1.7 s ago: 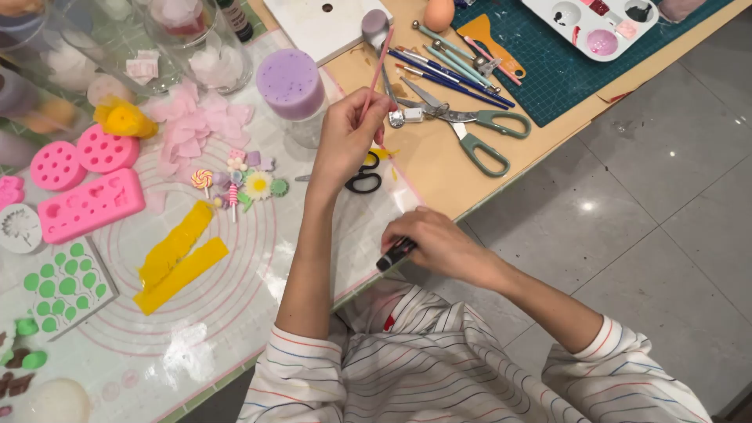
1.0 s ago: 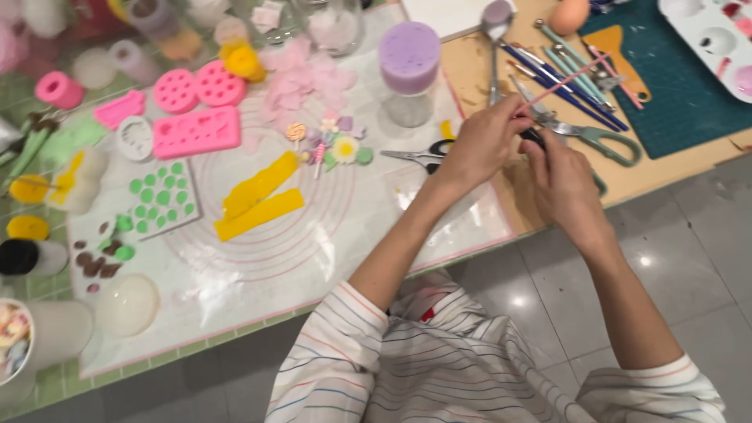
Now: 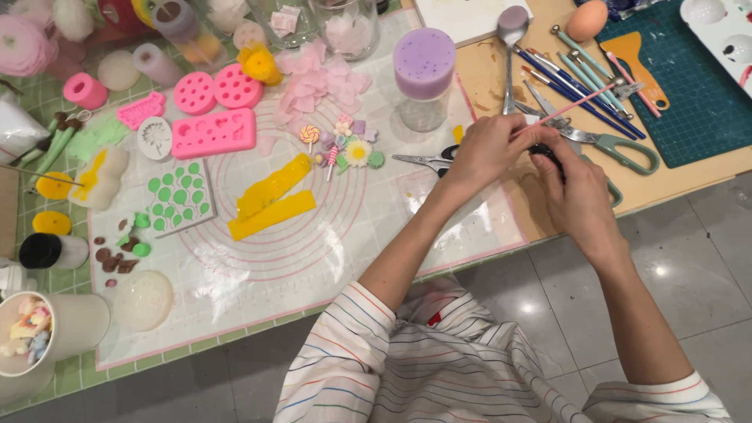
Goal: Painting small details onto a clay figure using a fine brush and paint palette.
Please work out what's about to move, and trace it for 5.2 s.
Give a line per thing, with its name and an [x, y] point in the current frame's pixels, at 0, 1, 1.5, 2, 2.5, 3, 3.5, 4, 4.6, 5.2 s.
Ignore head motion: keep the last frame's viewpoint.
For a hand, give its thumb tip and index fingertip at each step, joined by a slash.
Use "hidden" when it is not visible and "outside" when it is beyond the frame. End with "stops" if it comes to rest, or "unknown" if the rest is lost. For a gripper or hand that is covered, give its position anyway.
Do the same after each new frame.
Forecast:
pink fine paintbrush: [562, 113] [540, 107] [506, 91] [504, 87] [508, 92] [499, 103] [494, 109] [494, 111] [489, 101] [554, 108]
black paint tube: [544, 150] [548, 153] [565, 146] [717, 89] [674, 129] [747, 5] outside [674, 4] [627, 65] [564, 146]
small black tube cap: hidden [533, 145] hidden hidden hidden [510, 112] [509, 115] [509, 118] [511, 111] [546, 127]
white paint palette: [723, 35] [723, 35] [723, 35] outside [729, 46] [701, 59] stops
left hand: [549, 132]/[526, 137] [538, 122]/[516, 141] [512, 109]/[509, 127] [512, 100]/[502, 122] [511, 106]/[502, 124] [504, 101]/[507, 121] [501, 104]/[505, 125] [504, 106]/[506, 127] [500, 103]/[507, 120] [541, 135]/[544, 121]
right hand: [537, 156]/[538, 137] [539, 160]/[544, 150] [556, 154]/[565, 139] [737, 98]/[738, 89] [688, 124]/[683, 123] [744, 9]/[742, 16] [697, 2]/outside [678, 7]/[685, 4] outside [554, 158]/[552, 134]

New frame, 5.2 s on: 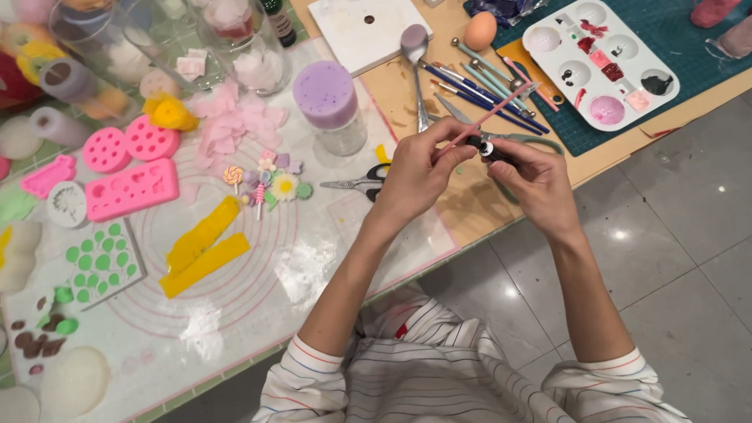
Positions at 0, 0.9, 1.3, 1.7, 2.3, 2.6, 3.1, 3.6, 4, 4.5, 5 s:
pink fine paintbrush: [479, 122] [477, 166] [470, 177] [433, 209] [310, 177] [263, 153] [287, 125] [411, 108] [437, 48] [493, 6] outside
black paint tube: [498, 154] [470, 178] [464, 190] [457, 214] [423, 177] [434, 149] [443, 154] stops
small black tube cap: [475, 141] [459, 172] hidden hidden hidden [408, 143] [411, 153] stops
small lilac clay figure: hidden hidden hidden hidden hidden [264, 177] [310, 172] [478, 170] [542, 155] [562, 147] [514, 167]
left hand: [473, 148]/[474, 136] [455, 182]/[464, 164] [449, 180]/[443, 176] [422, 216]/[433, 204] [330, 177]/[325, 162] [266, 182]/[249, 162] [312, 176]/[306, 155] [422, 109]/[442, 123] [423, 20]/[470, 44] [524, 14]/[535, 2] outside
right hand: [492, 166]/[487, 144] [478, 186]/[465, 172] [468, 188]/[454, 182] [451, 198]/[439, 221] [420, 185]/[411, 200] [428, 161]/[430, 125] [411, 199]/[396, 188] [494, 170]/[454, 162] [563, 157]/[528, 142] [582, 153]/[552, 137] [534, 166]/[499, 155]

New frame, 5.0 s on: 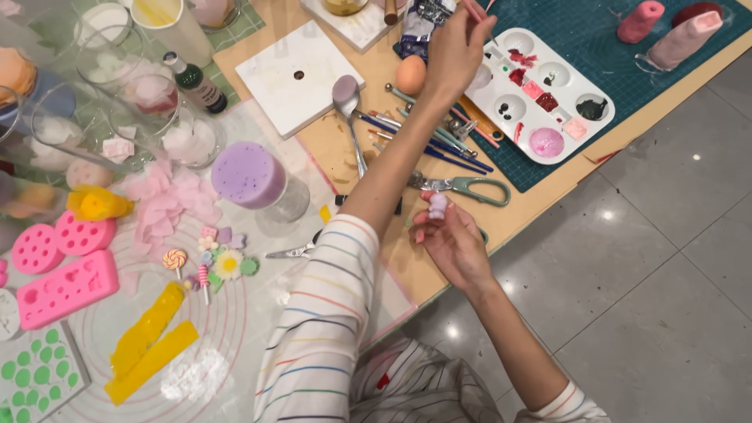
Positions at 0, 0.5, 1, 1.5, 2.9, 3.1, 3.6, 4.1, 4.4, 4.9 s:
pink fine paintbrush: [479, 16] [489, 15] [482, 18] [322, 110] [133, 378] [134, 373] [140, 369] stops
small lilac clay figure: [438, 207] [446, 210] [445, 207] [441, 195] [272, 265] stops
left hand: [492, 13]/[482, 18] [500, 25]/[492, 26] [496, 26]/[487, 25] [376, 111]/[387, 111] [191, 330]/[202, 307] [192, 322]/[204, 303] [197, 317]/[209, 300] stops
right hand: [456, 205]/[424, 196] [461, 209]/[432, 197] [461, 208]/[433, 197] [454, 197]/[425, 183] [286, 256]/[258, 261] stops

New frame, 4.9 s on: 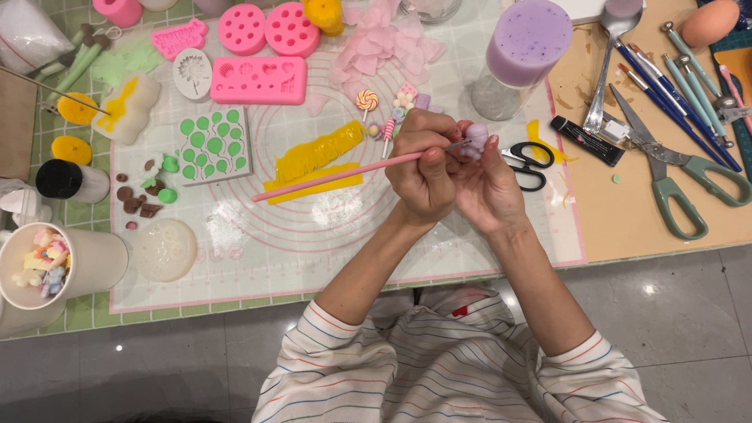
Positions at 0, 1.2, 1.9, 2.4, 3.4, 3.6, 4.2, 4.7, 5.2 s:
pink fine paintbrush: [361, 170] [367, 171] [359, 168] [353, 173] [313, 129] [357, 91] [431, 63] [330, 125] [161, 193]
small lilac clay figure: [475, 141] [474, 139] [475, 139] [472, 138] [492, 147] [566, 154] [580, 185] [458, 191] [467, 191]
left hand: [442, 148]/[441, 141] [450, 149]/[448, 141] [441, 151]/[444, 140] [435, 155]/[438, 140] [375, 117]/[390, 119] [406, 87]/[421, 91] [502, 77]/[495, 75] [368, 117]/[371, 110] [204, 162]/[214, 147]
right hand: [498, 138]/[462, 129] [495, 140]/[466, 127] [495, 140]/[466, 127] [497, 133]/[459, 125] [517, 139]/[479, 134] [594, 155]/[557, 143] [607, 184]/[578, 173] [463, 203]/[461, 185] [480, 202]/[473, 177]

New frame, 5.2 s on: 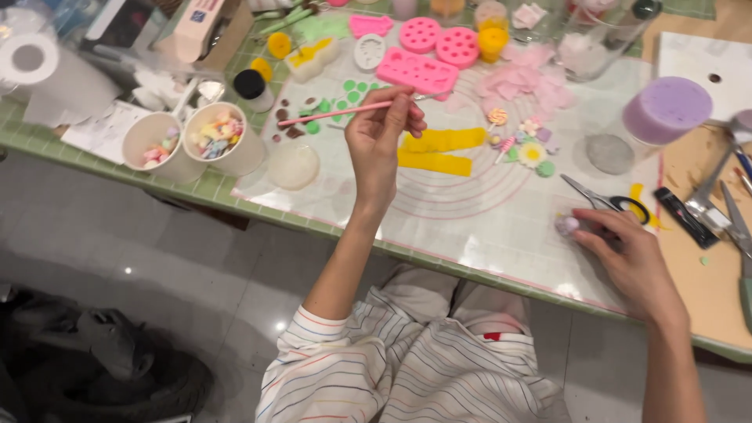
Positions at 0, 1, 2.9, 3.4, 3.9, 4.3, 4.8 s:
pink fine paintbrush: [358, 109] [46, 59] hidden [456, 175] [528, 182] [535, 156] [599, 148]
small lilac clay figure: [568, 226] hidden [586, 226] stops
white tissue piece: hidden hidden [485, 204] [531, 226] [569, 272] [596, 256] [697, 270]
white paper towel roll: [56, 78] [15, 64] hidden hidden hidden hidden hidden
left hand: [403, 99]/[412, 92] [74, 86]/[42, 62] unknown
right hand: [577, 239]/[577, 216] [511, 221]/[505, 192] [511, 193]/[491, 189] [546, 219]/[545, 192] [591, 246]/[591, 235] [626, 237]/[626, 220] [713, 246]/[716, 232]

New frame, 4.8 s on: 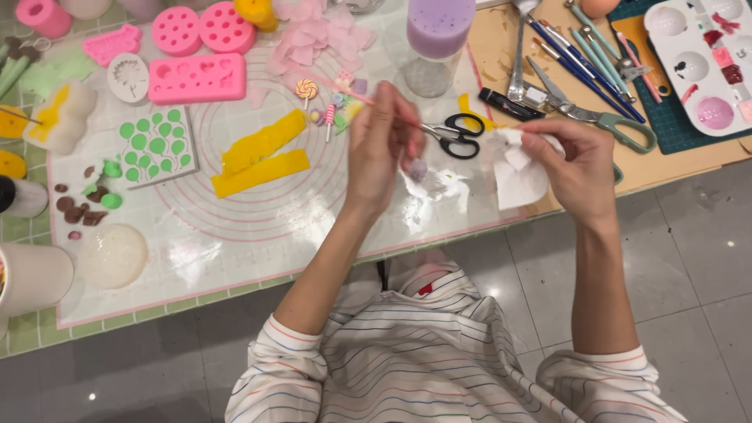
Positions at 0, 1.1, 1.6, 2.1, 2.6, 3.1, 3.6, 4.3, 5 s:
pink fine paintbrush: [382, 108] [292, 97] [303, 106] [330, 93] [381, 67] outside [736, 15] outside outside
small lilac clay figure: [417, 169] [417, 169] [417, 173] [482, 173] [524, 168] [555, 109] [533, 109] [526, 106] [527, 107]
white tissue piece: [519, 170] hidden hidden hidden [519, 204] [523, 161] [504, 162] [497, 159] [498, 160]
left hand: [385, 90]/[412, 126] [314, 75]/[341, 92] [326, 84]/[350, 101] [356, 74]/[376, 83] [436, 58]/[451, 55] outside outside outside outside
right hand: [521, 143]/[517, 130] [534, 112]/[511, 106] [420, 194]/[412, 158] [489, 180]/[469, 162] [547, 173]/[511, 161] [564, 111]/[538, 104] [550, 110]/[521, 99] [538, 109]/[515, 96] [538, 111]/[515, 95]

